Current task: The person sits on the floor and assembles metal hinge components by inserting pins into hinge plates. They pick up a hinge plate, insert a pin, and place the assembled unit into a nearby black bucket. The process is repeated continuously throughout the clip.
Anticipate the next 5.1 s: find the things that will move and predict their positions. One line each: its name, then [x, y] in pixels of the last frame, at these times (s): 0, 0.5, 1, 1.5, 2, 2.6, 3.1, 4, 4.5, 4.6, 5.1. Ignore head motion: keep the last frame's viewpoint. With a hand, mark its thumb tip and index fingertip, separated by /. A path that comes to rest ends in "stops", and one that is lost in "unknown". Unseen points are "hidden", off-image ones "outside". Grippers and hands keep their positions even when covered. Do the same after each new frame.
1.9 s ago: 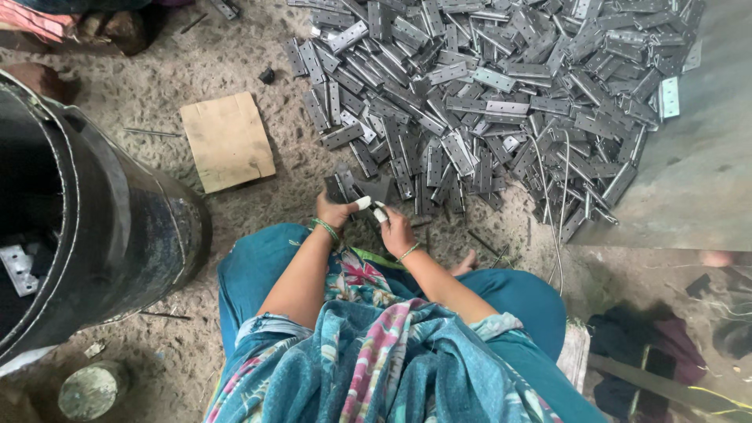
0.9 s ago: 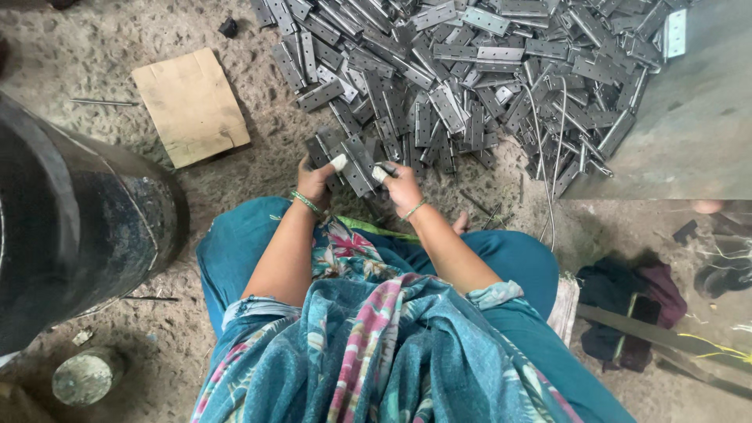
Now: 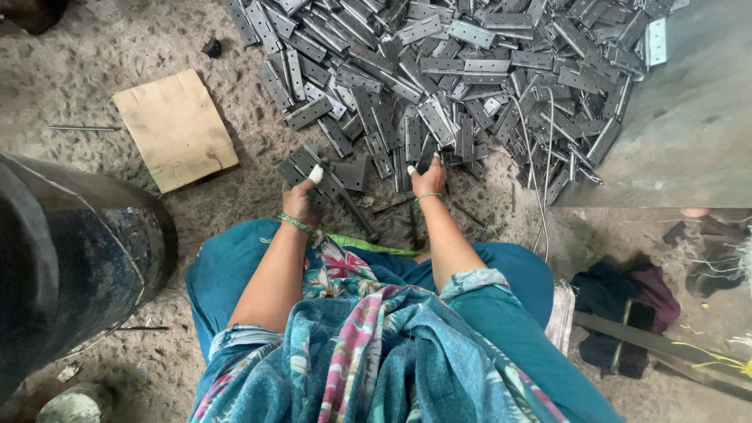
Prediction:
steel hinge with holes: [427, 156] [428, 160] [374, 173] [365, 175] [372, 155] [370, 157] [372, 173] [353, 174] [351, 181] stops
left hand: [315, 176]/[310, 165] [312, 174]/[306, 164] [309, 168]/[300, 159] [308, 170]/[300, 160] [309, 171]/[299, 162] [309, 170]/[304, 161] [310, 169]/[305, 160] [331, 182]/[314, 166] [332, 176]/[314, 159] stops
right hand: [410, 168]/[437, 154] [425, 167]/[425, 163] [372, 183]/[370, 180] [373, 185]/[371, 178] [382, 174]/[379, 170] [377, 177]/[374, 171] [378, 181]/[376, 180] [366, 182]/[363, 173] [358, 187]/[356, 178] stops

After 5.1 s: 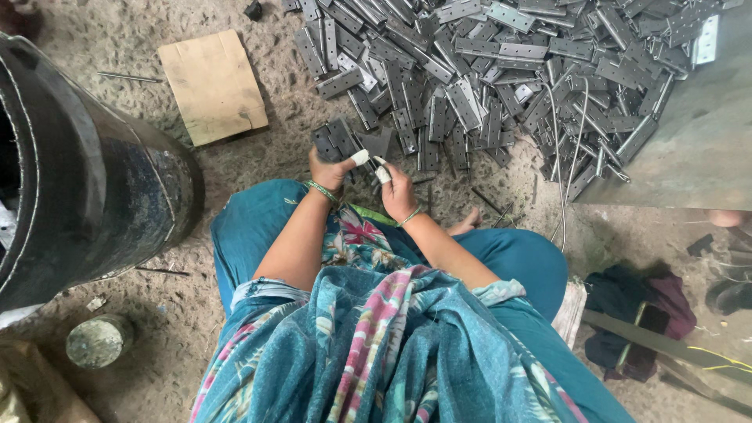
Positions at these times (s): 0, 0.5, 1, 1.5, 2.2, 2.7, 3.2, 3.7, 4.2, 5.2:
stack of opened steel hinges: [335, 141] [341, 146] [335, 145] [319, 138] [311, 143] [305, 143] [297, 140] [299, 139] [305, 139] [309, 139]
steel hinge with holes: [375, 165] [373, 163] [370, 157] [381, 144] [362, 145] stops
dark metal striking rod: [371, 184] [371, 184] [371, 184] [371, 184] [371, 184] [359, 171] [393, 128] [377, 136] [449, 119] [446, 122]
left hand: [358, 159]/[342, 141] [363, 161]/[340, 137] [357, 160]/[338, 139] [341, 147]/[322, 133] [329, 151]/[311, 141] [323, 149]/[304, 141] [316, 138]/[296, 133] [317, 140]/[295, 136] [321, 142]/[304, 135] [328, 145]/[311, 137]
right hand: [383, 173]/[381, 162] [383, 185]/[389, 161] [380, 176]/[379, 162] [399, 163]/[397, 146] [390, 149]/[373, 134] [381, 205]/[382, 191] [400, 175]/[408, 156] [397, 191]/[397, 169] [440, 170]/[443, 155] [393, 155]/[405, 132]

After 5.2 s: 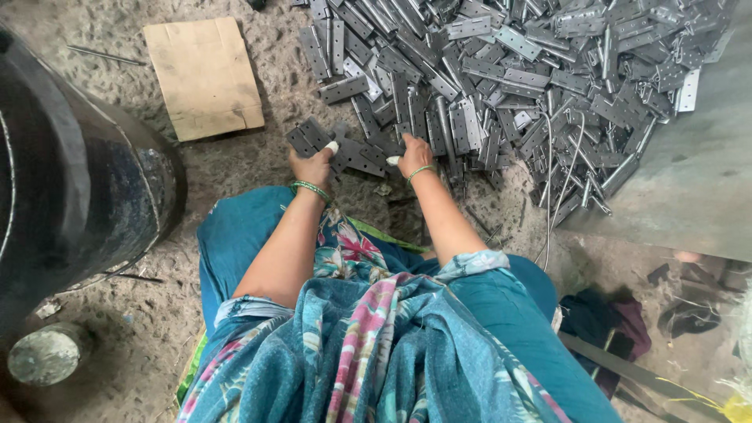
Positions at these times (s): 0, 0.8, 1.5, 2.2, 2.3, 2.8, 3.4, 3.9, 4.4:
stack of opened steel hinges: [311, 140] [366, 181] [337, 149] [334, 147] [338, 146] [336, 145] [341, 145] [349, 162] [377, 201]
steel hinge with holes: [365, 157] [377, 146] hidden hidden hidden hidden hidden hidden hidden
steel hinge with holes: hidden hidden [407, 135] [400, 149] [396, 147] [385, 172] [387, 160] [390, 165] [387, 182]
left hand: [330, 147]/[312, 138] [362, 163]/[374, 151] [346, 146]/[342, 133] [348, 150]/[330, 131] [351, 154]/[330, 133] [361, 161]/[339, 141] [361, 169]/[348, 143] [343, 151]/[350, 144] [372, 185]/[389, 176]
right hand: [392, 161]/[405, 139] [377, 142]/[368, 123] [404, 156]/[420, 137] [410, 161]/[407, 149] [415, 159]/[407, 151] [384, 178]/[384, 158] [403, 179]/[398, 168] [407, 176]/[406, 160] [411, 184]/[396, 191]

